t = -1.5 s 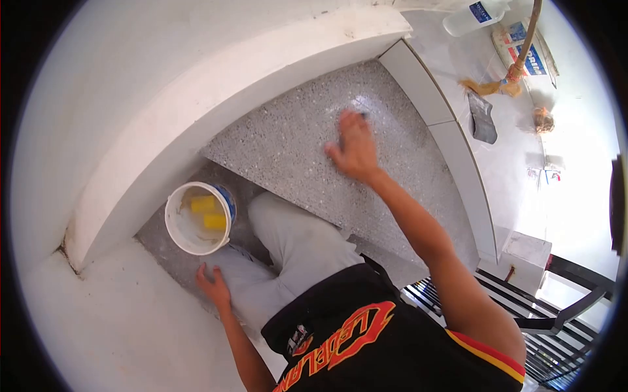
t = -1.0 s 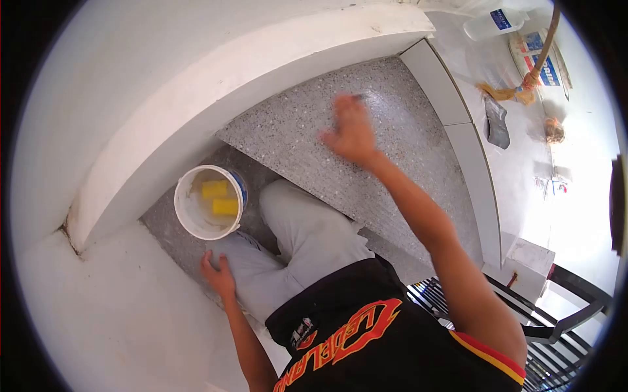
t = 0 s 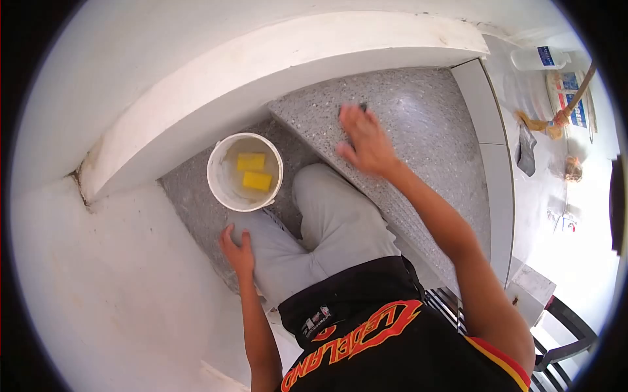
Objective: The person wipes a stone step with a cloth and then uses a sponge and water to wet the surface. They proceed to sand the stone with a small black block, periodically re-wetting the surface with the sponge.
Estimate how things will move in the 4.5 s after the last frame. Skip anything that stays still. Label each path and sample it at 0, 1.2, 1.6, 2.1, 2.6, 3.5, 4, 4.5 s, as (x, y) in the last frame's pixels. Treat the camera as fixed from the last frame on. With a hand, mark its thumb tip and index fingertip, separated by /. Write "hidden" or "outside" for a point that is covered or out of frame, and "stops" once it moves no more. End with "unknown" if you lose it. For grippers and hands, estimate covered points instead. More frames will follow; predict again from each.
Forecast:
small black sanding block: (353, 110) (481, 190) (478, 182) (473, 179) (455, 166) (353, 123) stops
yellow sponge: (251, 162) (251, 162) (251, 162) (251, 162) (251, 162) hidden hidden (230, 162)
right hand: (335, 161)/(339, 123) (461, 163)/(478, 168) (455, 159)/(474, 164) (464, 167)/(478, 169) (449, 165)/(465, 163) (249, 183)/(243, 173) (262, 176)/(259, 166) (235, 171)/(234, 162)

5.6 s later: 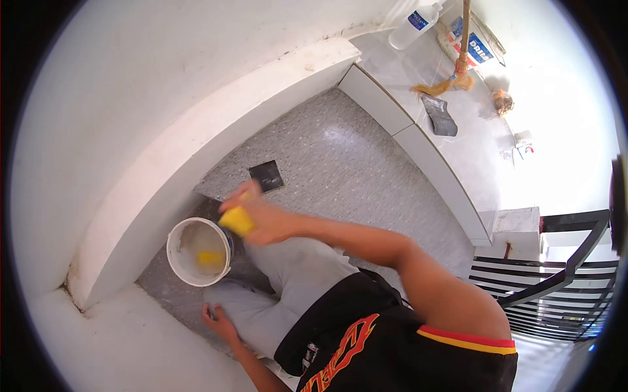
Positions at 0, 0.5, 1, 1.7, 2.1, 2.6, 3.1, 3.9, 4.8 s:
yellow sponge: (237, 220) (349, 74) (408, 131) (482, 253) (467, 232) (490, 237) (472, 238) (450, 202) (224, 231)
right hand: (245, 229)/(228, 202) (353, 85)/(349, 77) (413, 143)/(412, 136) (483, 248)/(486, 253) (469, 232)/(474, 231) (495, 240)/(498, 237) (469, 231)/(472, 237) (445, 196)/(452, 201) (427, 125)/(439, 113)

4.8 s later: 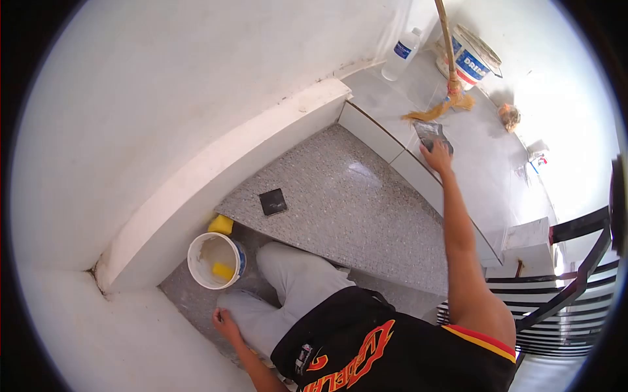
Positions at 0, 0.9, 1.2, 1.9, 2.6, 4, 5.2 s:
gray sandpaper sheet: (432, 136) (381, 105) stops
white cloth: hidden hidden hidden hidden (267, 330) (494, 278) hidden
left hand: (223, 308)/(218, 307) (223, 308)/(218, 308) (277, 294)/(273, 292) (282, 291)/(276, 286) (247, 352)/(243, 307) (263, 309)/(256, 299) unknown
right hand: (419, 149)/(432, 136) (312, 145)/(312, 131) (344, 212)/(342, 204) (369, 135)/(385, 124) (321, 340)/(267, 272) (500, 261)/(507, 261) unknown

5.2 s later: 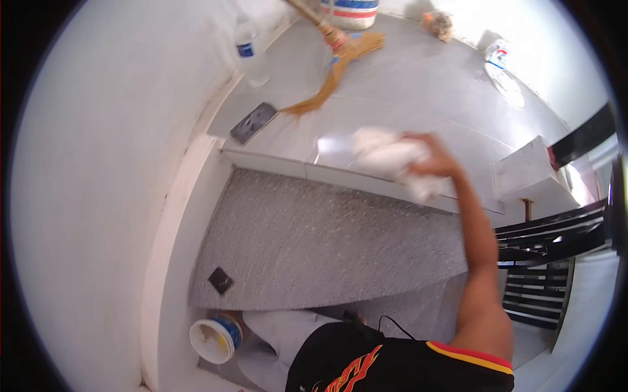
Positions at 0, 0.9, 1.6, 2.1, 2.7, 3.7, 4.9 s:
small black sanding block: (221, 280) (221, 280) (221, 280) (209, 281) (202, 286) stops
white cloth: hidden (368, 121) (392, 140) stops

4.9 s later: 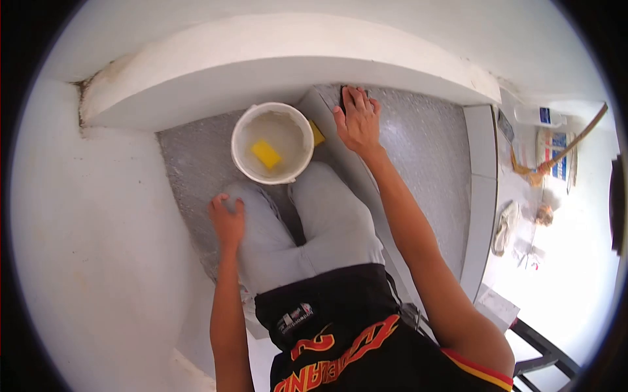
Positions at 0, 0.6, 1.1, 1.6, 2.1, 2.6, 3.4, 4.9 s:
small black sanding block: (353, 97) (366, 135) (375, 153) (376, 156) (363, 140) (356, 134) (333, 91) (362, 126)
white plastic water bucket: (273, 143) (273, 143) (273, 143) (273, 143) (273, 143) (273, 143) (253, 151) (251, 152)
left hand: (239, 199)/(226, 194) (241, 197)/(228, 193) (241, 197)/(227, 193) (243, 196)/(229, 192) (242, 197)/(229, 193) (237, 194)/(227, 193) (220, 166)/(216, 176) (223, 185)/(228, 188)
right hand: (334, 112)/(345, 91) (359, 166)/(363, 139) (372, 177)/(364, 156) (369, 175)/(361, 154) (354, 168)/(350, 146) (345, 136)/(347, 129) (324, 100)/(325, 98) (351, 138)/(353, 137)

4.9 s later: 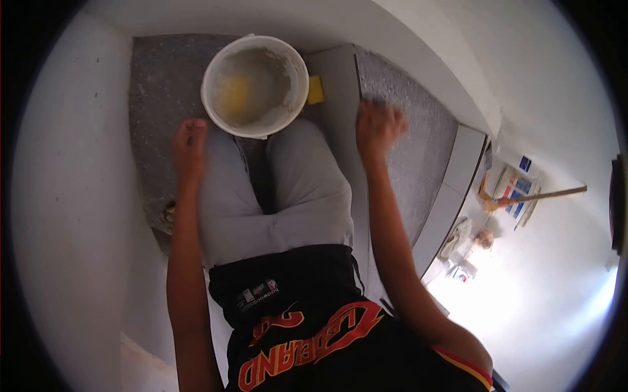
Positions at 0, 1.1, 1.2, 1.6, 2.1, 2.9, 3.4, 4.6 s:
small black sanding block: (376, 104) (376, 157) (376, 153) (376, 221) (378, 183) hidden hidden (242, 92)
left hand: (203, 118)/(204, 123) (197, 118)/(199, 119) (193, 117)/(198, 117) (192, 114)/(197, 111) (198, 115)/(199, 113) (194, 112)/(203, 113) (192, 112)/(204, 113) (229, 94)/(228, 80)
right hand: (366, 113)/(368, 113) (366, 150)/(367, 152) (366, 149)/(367, 150) (369, 213)/(371, 213) (369, 184)/(370, 182) (232, 94)/(236, 88) (226, 112)/(223, 103) (260, 93)/(254, 81)

